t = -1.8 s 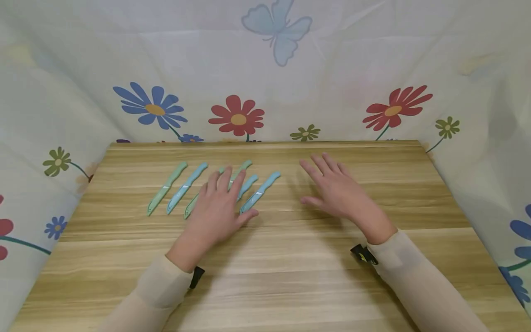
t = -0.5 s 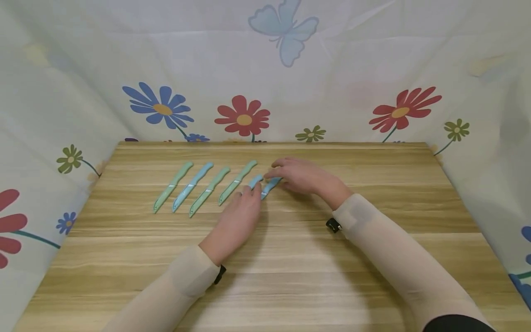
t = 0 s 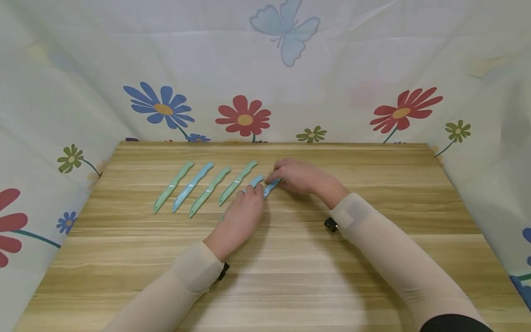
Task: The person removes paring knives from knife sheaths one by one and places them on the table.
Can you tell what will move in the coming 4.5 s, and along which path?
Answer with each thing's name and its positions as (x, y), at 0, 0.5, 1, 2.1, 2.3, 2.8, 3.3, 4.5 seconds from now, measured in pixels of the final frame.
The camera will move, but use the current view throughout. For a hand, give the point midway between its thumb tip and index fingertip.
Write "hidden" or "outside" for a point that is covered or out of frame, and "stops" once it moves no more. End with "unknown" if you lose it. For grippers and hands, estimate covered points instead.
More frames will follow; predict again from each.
blue-handled paring knife: (270, 186) (271, 188) (271, 187) (275, 180) (276, 178) (280, 172) (285, 170) (289, 174)
blue knife sheath: (265, 195) (266, 195) (264, 194) (269, 187) (269, 184) (272, 177) stops
left hand: (254, 193) (255, 199) (253, 199) (258, 185) (258, 182) (261, 177) (265, 172) (266, 173)
right hand: (267, 185) (267, 185) (268, 185) (276, 177) (279, 176) (284, 171) (289, 171) (292, 175)

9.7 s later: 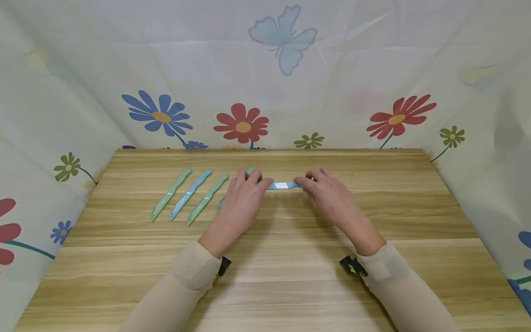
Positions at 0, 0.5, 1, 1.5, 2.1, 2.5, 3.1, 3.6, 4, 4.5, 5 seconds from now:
blue-handled paring knife: (290, 184) (290, 184) (291, 184) (291, 183) (293, 183) (293, 182) (295, 182) (299, 179) (303, 175) (317, 172) (334, 168)
blue knife sheath: (272, 186) (271, 186) (271, 186) (270, 185) (269, 185) (268, 184) (267, 183) (267, 181) (267, 180) (277, 178) (303, 171)
left hand: (261, 186) (261, 186) (261, 186) (260, 186) (259, 185) (258, 185) (257, 183) (255, 181) (255, 181) (265, 181) (287, 178)
right hand: (293, 185) (294, 185) (294, 185) (294, 185) (295, 185) (296, 185) (297, 184) (301, 181) (305, 177) (318, 174) (334, 171)

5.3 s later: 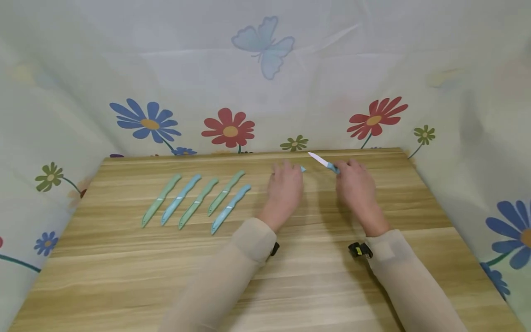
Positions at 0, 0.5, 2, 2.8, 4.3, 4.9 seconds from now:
blue-handled paring knife: (330, 166) (334, 170) (323, 175) (322, 174) stops
blue knife sheath: (302, 170) (312, 167) hidden hidden (308, 178) (308, 178)
left hand: (288, 175) (299, 176) (303, 176) (305, 177) (289, 173) (273, 175)
right hand: (330, 169) (333, 173) (320, 178) (317, 175) (317, 172) (303, 170)

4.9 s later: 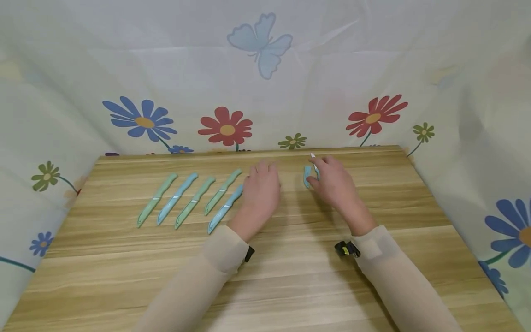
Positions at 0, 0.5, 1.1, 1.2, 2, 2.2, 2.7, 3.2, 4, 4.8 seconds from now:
left hand: (271, 174) (259, 181) (243, 196) (238, 198) (220, 206) (220, 206) (218, 207) (218, 212) (218, 213) (216, 204)
right hand: (302, 168) (288, 173) (273, 179) (269, 180) (238, 189) (234, 192) (231, 195) (230, 198) (231, 198) (234, 192)

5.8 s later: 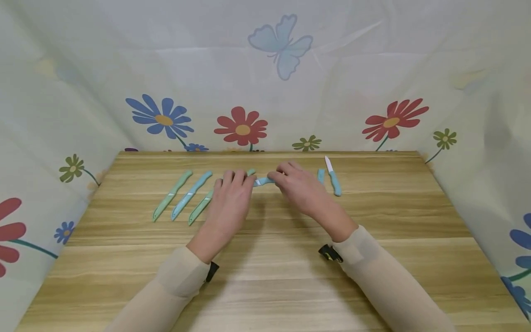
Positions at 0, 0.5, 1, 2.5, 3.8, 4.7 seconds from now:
blue-handled paring knife: (262, 182) (276, 180) (280, 182) stops
blue knife sheath: (255, 184) (268, 181) (270, 183) stops
left hand: (247, 183) (259, 181) (263, 182) stops
right hand: (267, 180) (280, 180) (284, 182) (285, 184) stops

